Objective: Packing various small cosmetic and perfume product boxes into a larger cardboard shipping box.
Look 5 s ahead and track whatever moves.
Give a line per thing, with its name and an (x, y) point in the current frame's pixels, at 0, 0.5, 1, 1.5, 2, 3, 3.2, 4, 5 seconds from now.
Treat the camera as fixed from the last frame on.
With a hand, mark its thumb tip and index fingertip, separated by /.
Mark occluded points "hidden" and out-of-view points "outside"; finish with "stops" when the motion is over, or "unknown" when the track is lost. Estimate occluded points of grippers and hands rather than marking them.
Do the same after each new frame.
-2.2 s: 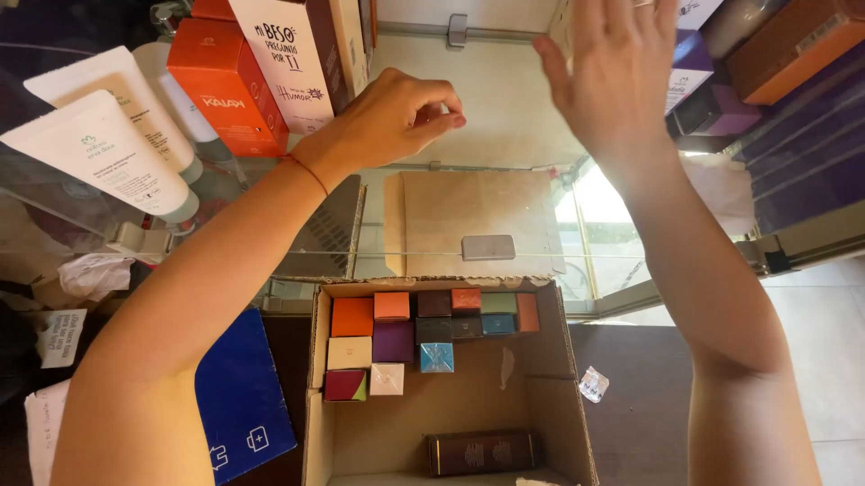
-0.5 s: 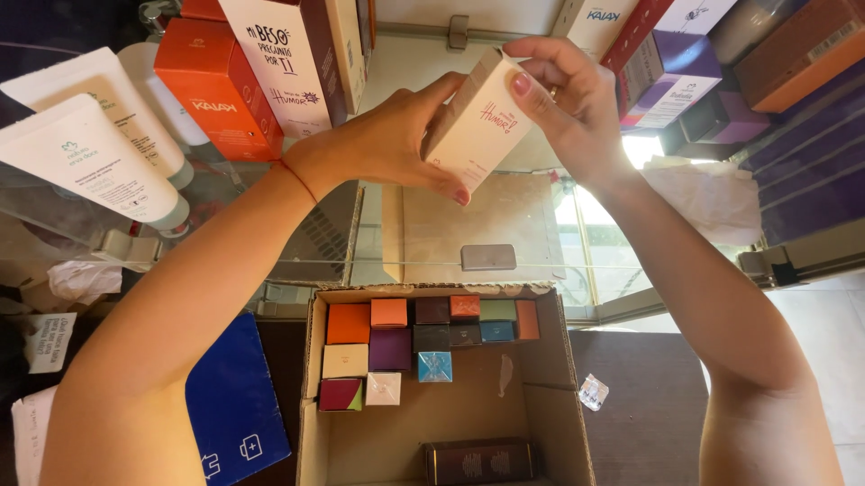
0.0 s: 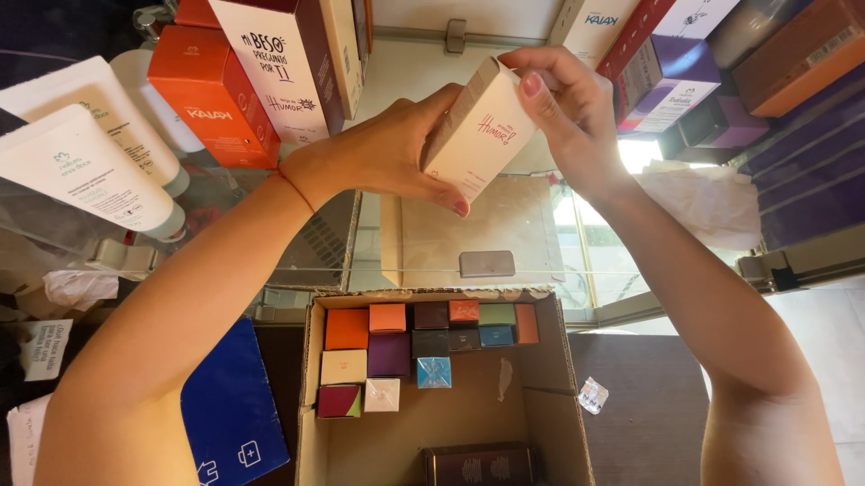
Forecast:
cream Humor perfume box: (480, 131) (483, 131) (480, 139) (455, 153) (478, 134) (475, 128) (545, 156) (462, 364) (468, 369)
left hand: (469, 216)/(469, 126) (471, 216)/(476, 125) (473, 142)/(494, 122) (455, 102)/(488, 172) (458, 120)/(490, 147) (445, 88)/(489, 137) (431, 75)/(486, 123) (433, 64)/(488, 131) (445, 82)/(482, 138)
right hand: (526, 78)/(503, 65) (525, 82)/(507, 66) (515, 92)/(498, 45) (486, 185)/(484, 94) (511, 112)/(503, 85) (498, 128)/(505, 81) (584, 145)/(586, 87) (462, 383)/(464, 348) (629, 3)/(644, 18)

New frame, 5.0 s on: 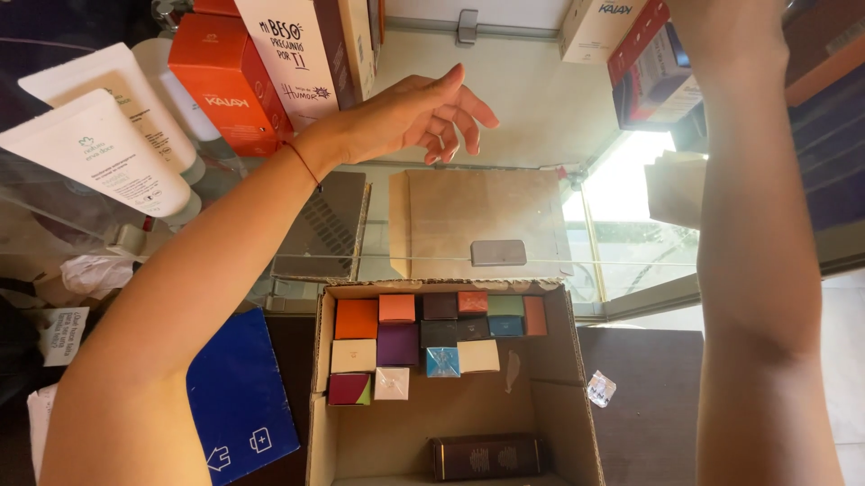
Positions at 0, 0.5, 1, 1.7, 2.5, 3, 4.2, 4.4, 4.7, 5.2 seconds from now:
cream Humor perfume box: hidden hidden (519, 59) (493, 149) (495, 151) (480, 114) (479, 125) (494, 128) (563, 344) (517, 368)
left hand: (459, 72)/(494, 129) (458, 77)/(490, 132) (472, 145)/(483, 62) (463, 202)/(495, 171) (466, 201)/(499, 168) (447, 85)/(487, 113) (455, 104)/(489, 135) (455, 89)/(499, 132) (450, 68)/(497, 134) (455, 73)/(498, 136)

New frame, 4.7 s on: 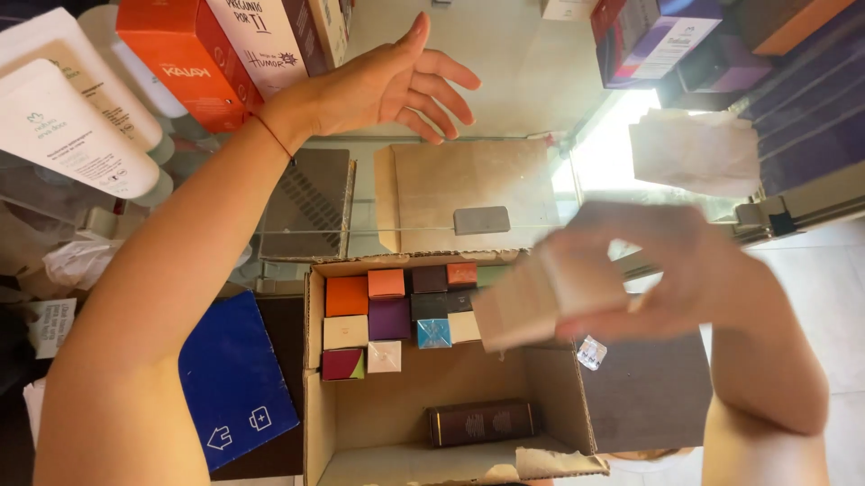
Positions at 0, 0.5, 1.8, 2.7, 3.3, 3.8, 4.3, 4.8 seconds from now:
cream Humor perfume box: (547, 297) (510, 332) (515, 318) stops
cream Kaiak perfume box: (566, 8) (566, 8) outside outside (479, 76) (479, 93) (479, 94) (484, 88)
left hand: (422, 21)/(477, 94) (428, 26)/(478, 96) (425, 28)/(467, 99) (451, 85)/(454, 13) (447, 161)/(478, 59) (441, 180)/(487, 91) (442, 180)/(483, 101) (444, 166)/(479, 106)
right hand: (571, 336)/(558, 254) (528, 349)/(519, 324) outside outside outside (493, 8)/(472, 20) (493, 11)/(472, 22) (497, 4)/(474, 15)

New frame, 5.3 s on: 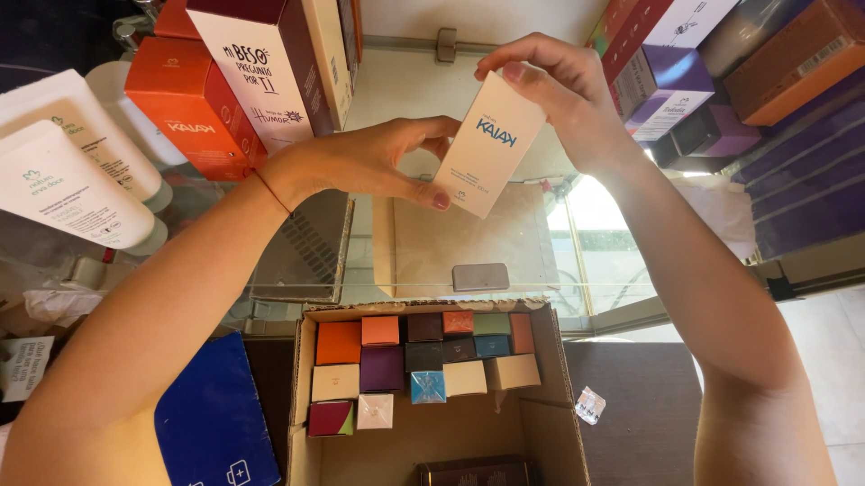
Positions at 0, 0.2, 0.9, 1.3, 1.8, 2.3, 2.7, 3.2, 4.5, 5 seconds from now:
cream Kaiak perfume box: (489, 144) (489, 146) (455, 121) (467, 135) (468, 140) (480, 136) (429, 457) (350, 464) (316, 460) (327, 457)
left hand: (451, 205)/(487, 149) (450, 207)/(481, 154) (427, 93)/(469, 138) (431, 119)/(472, 145) (440, 183)/(476, 149) (414, 98)/(479, 130) (405, 68)/(479, 134) stops
right hand: (508, 67)/(485, 74) (506, 68)/(484, 75) (502, 143)/(490, 52) (496, 120)/(488, 84) (491, 103)/(476, 83) (491, 147)/(484, 86) outside/(400, 424) (364, 473)/(360, 453) outside/(314, 440) unknown

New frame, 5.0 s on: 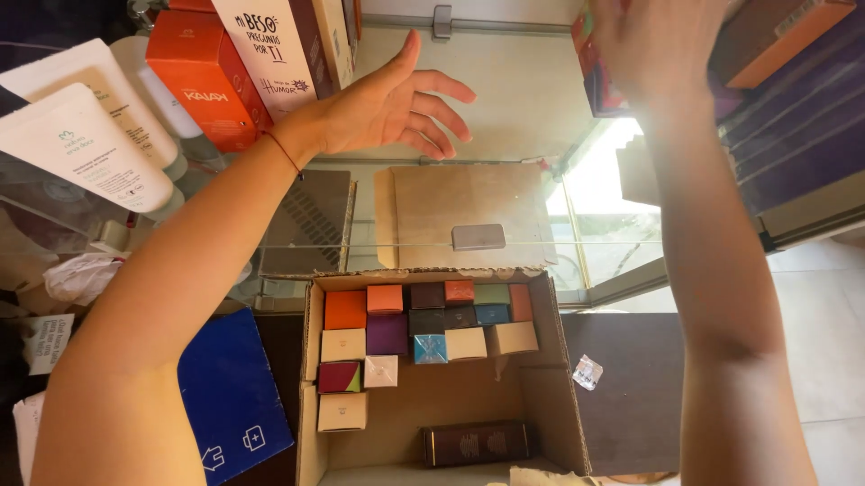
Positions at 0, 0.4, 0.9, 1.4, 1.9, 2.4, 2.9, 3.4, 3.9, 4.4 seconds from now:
purple Tododia box: (604, 89) (604, 89) (607, 78) (509, 122) (494, 128) (494, 130) (492, 131) (491, 132) (477, 111) (443, 121)
left hand: (414, 37)/(475, 107) (416, 47)/(473, 108) (419, 53)/(472, 112) (458, 163)/(478, 93) (471, 176)/(474, 101) (468, 183)/(467, 110) (467, 181)/(465, 111) (466, 175)/(469, 112) (457, 102)/(470, 95) (435, 79)/(461, 116)

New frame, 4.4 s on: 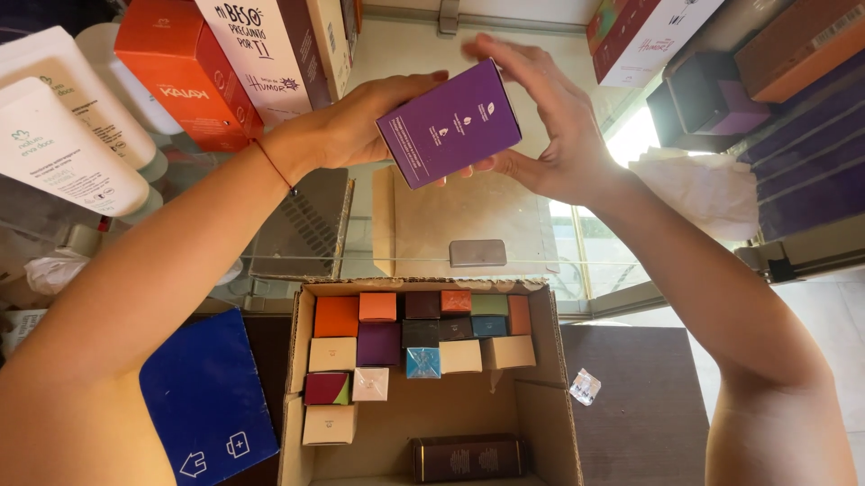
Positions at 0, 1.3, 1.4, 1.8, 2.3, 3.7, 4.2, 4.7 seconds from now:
purple Tododia box: (449, 124) (486, 122) (485, 123) (493, 231) (416, 428) (404, 406) stops
tall red and white Humor box: (651, 38) (651, 38) (651, 38) (651, 38) (651, 38) (651, 38) (567, 71) (516, 92)
left hand: (442, 76)/(469, 116) (459, 181)/(487, 114) (457, 181)/(486, 115) (419, 59)/(476, 91) (455, 106)/(465, 116) (452, 95)/(432, 121) (465, 119)/(453, 99) (464, 152)/(459, 118)
right hand: (468, 160)/(483, 43) (545, 78)/(487, 47) (537, 89)/(486, 46) (478, 271)/(489, 165) (428, 443)/(395, 390) unknown

